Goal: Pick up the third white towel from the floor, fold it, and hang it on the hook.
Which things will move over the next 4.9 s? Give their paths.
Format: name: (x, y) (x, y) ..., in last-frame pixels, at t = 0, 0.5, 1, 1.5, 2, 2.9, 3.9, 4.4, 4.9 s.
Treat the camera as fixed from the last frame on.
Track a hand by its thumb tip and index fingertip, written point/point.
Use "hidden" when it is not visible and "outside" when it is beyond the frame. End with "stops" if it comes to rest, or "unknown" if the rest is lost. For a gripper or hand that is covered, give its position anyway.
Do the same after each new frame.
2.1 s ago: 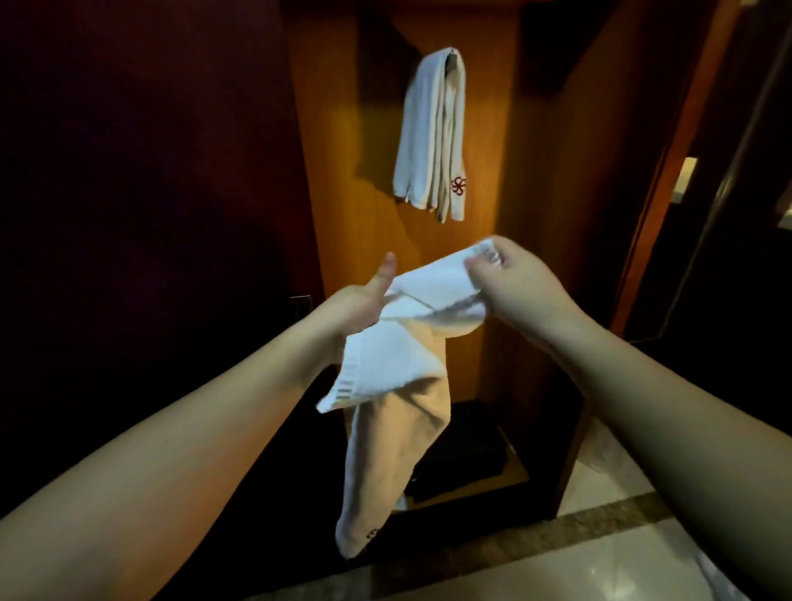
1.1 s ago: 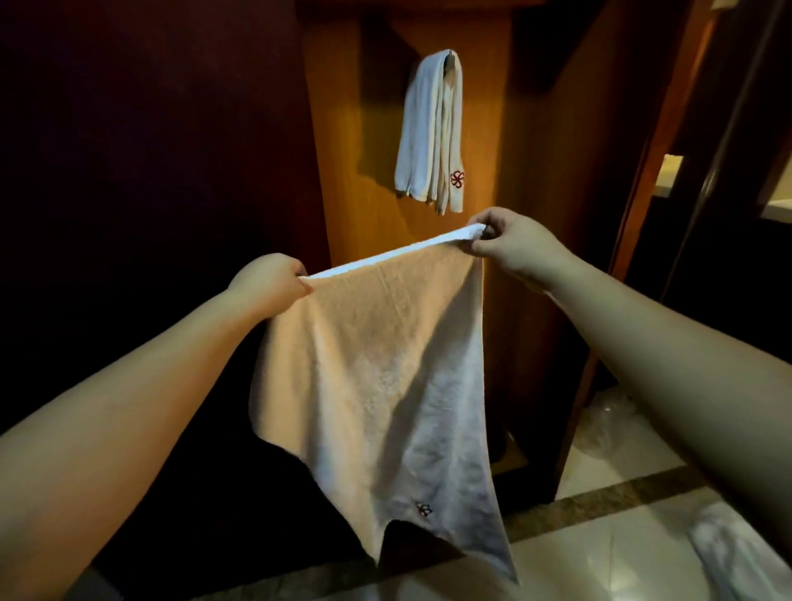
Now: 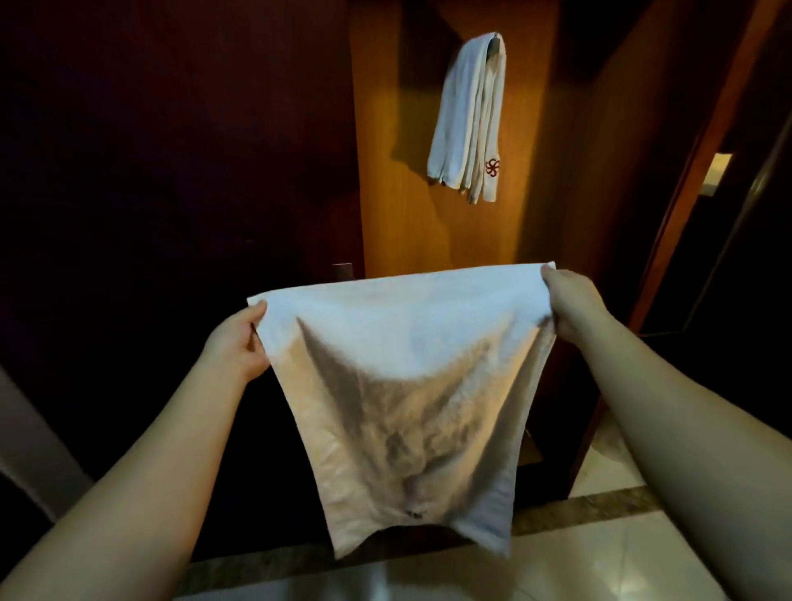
white hand towel with red flower emblem: (408, 390) (397, 485) (403, 538) (416, 529) (440, 463) (381, 404) hidden hidden (402, 425)
left hand: (271, 304)/(284, 306) (354, 341)/(366, 339) (396, 365)/(411, 348) (407, 356)/(427, 349) (362, 398)/(365, 374) (276, 270)/(295, 277) unknown
right hand: (545, 264)/(536, 281) (452, 338)/(437, 345) (414, 357)/(400, 335) (416, 365)/(408, 316) (469, 298)/(446, 288) (511, 258)/(486, 270) unknown

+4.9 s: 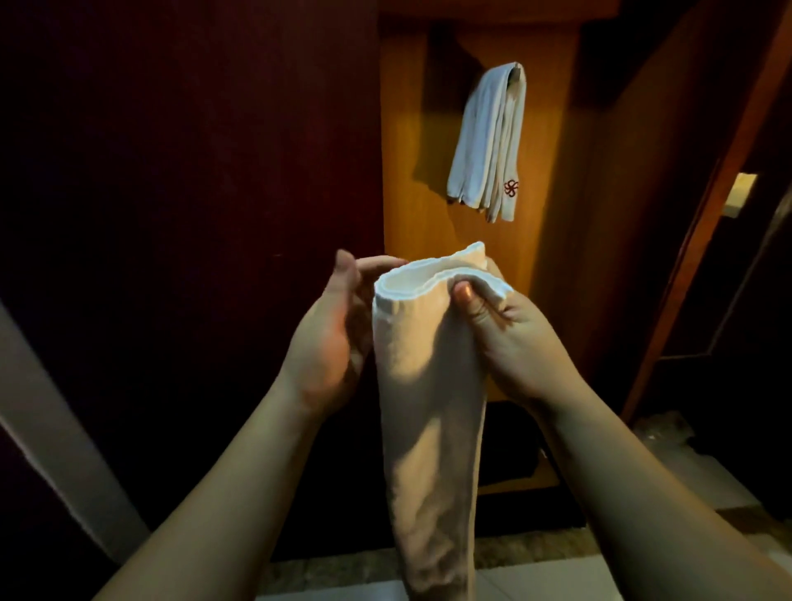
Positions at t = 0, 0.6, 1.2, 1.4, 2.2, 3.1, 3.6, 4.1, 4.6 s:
white hand towel with red flower emblem: (431, 427) (433, 434) (406, 414) (403, 389) (402, 372) (419, 383) (413, 407) (440, 352) (447, 294)
left hand: (369, 239)/(407, 264) (412, 304)/(423, 289) (388, 305)/(406, 298) (377, 263)/(390, 256) (387, 230)/(390, 230) (395, 226)/(402, 233) (389, 264)/(399, 293) (425, 375)/(432, 363) (386, 323)/(387, 329)
right hand: (451, 277)/(418, 280) (460, 280)/(457, 251) (496, 267)/(430, 295) (470, 333)/(421, 375) (426, 364)/(434, 354) (425, 411)/(409, 399) (424, 357)/(404, 348) (474, 252)/(444, 260) (472, 187)/(446, 208)

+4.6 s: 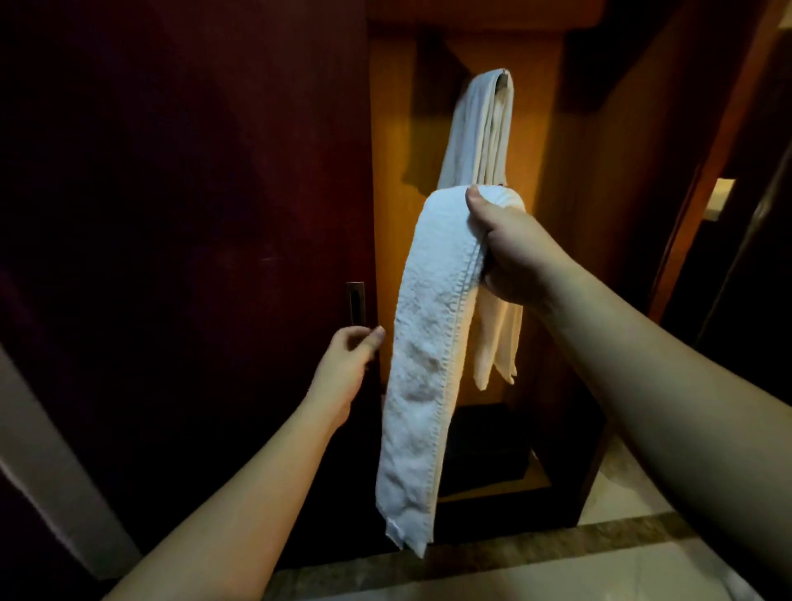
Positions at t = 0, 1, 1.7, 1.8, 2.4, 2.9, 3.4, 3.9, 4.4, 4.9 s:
white hand towel with red flower emblem: (439, 297) (478, 204) (488, 174) (491, 155) (513, 85) (500, 58) (482, 59) (477, 69) (456, 97) (450, 127)
left hand: (378, 327)/(379, 333) (442, 248)/(452, 263) (419, 173)/(442, 177) (420, 153)/(439, 159) (460, 67)/(476, 86) (445, 39)/(467, 59) (440, 34)/(454, 59) (438, 49)/(449, 71) (432, 105)/(451, 120) (439, 155)/(451, 164)
right hand: (463, 191)/(437, 212) (520, 120)/(499, 152) (572, 167)/(564, 185) (574, 152)/(566, 168) (568, 70)/(556, 88) (554, 31)/(537, 50) (531, 37)/(510, 63) (526, 44)/(510, 66) (516, 107)/(505, 111) (505, 138)/(493, 153)

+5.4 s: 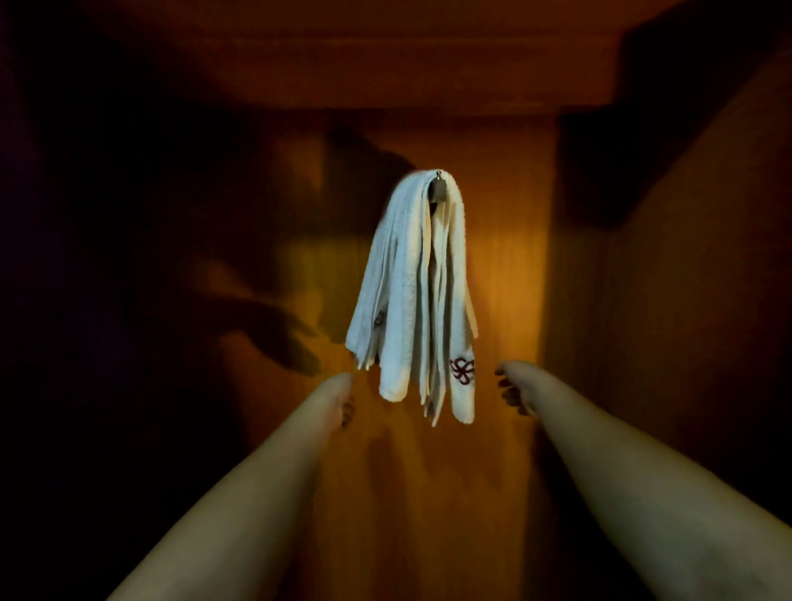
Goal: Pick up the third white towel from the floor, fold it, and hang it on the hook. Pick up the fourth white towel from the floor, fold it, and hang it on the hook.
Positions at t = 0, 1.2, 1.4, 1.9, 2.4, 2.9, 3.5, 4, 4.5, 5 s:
left hand: (361, 374)/(358, 396) outside outside unknown
right hand: (496, 375)/(499, 385) outside unknown

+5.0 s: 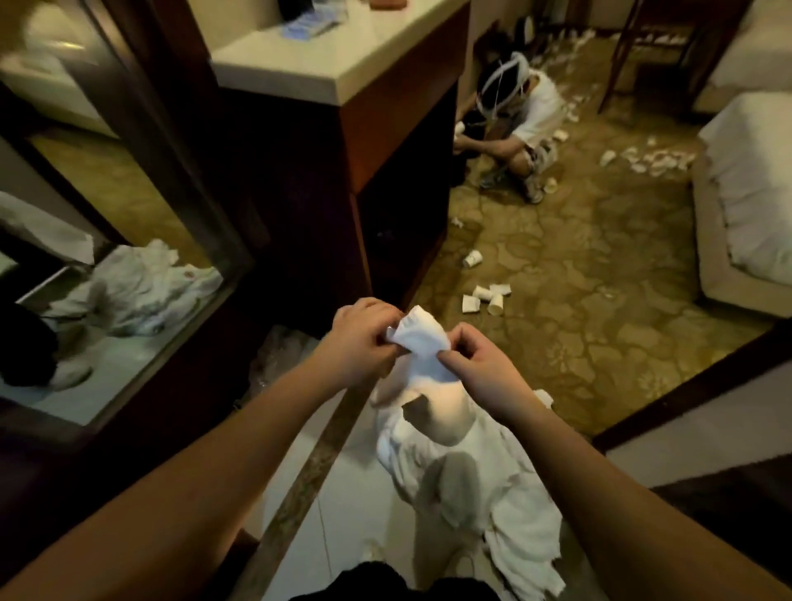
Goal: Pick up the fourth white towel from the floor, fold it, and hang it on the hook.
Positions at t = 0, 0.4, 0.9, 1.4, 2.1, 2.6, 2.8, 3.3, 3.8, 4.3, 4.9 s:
white hand towel with flower emblem and blue label: (427, 378) (320, 437) outside hidden hidden hidden hidden hidden hidden hidden hidden
left hand: (408, 343)/(404, 334) (236, 391)/(244, 401) unknown
right hand: (435, 354)/(444, 358) (321, 424)/(341, 332) outside unknown

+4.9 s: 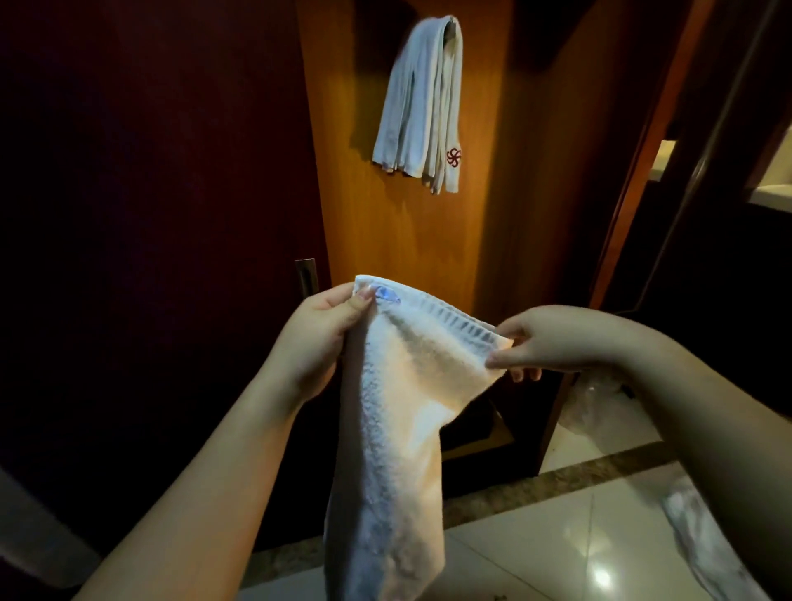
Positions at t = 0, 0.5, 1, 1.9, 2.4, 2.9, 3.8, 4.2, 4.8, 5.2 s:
white hand towel with flower emblem and blue label: (396, 415) (407, 400) (443, 398) (442, 404) (450, 405) (459, 406) (469, 391) (468, 394) (467, 372) (440, 364)
left hand: (375, 291)/(395, 299) (334, 287)/(357, 285) (355, 272)/(380, 272) (370, 275)/(396, 280) unknown
right hand: (480, 363)/(487, 364) (489, 300)/(498, 290) (536, 262)/(537, 259) (544, 307)/(485, 309) unknown

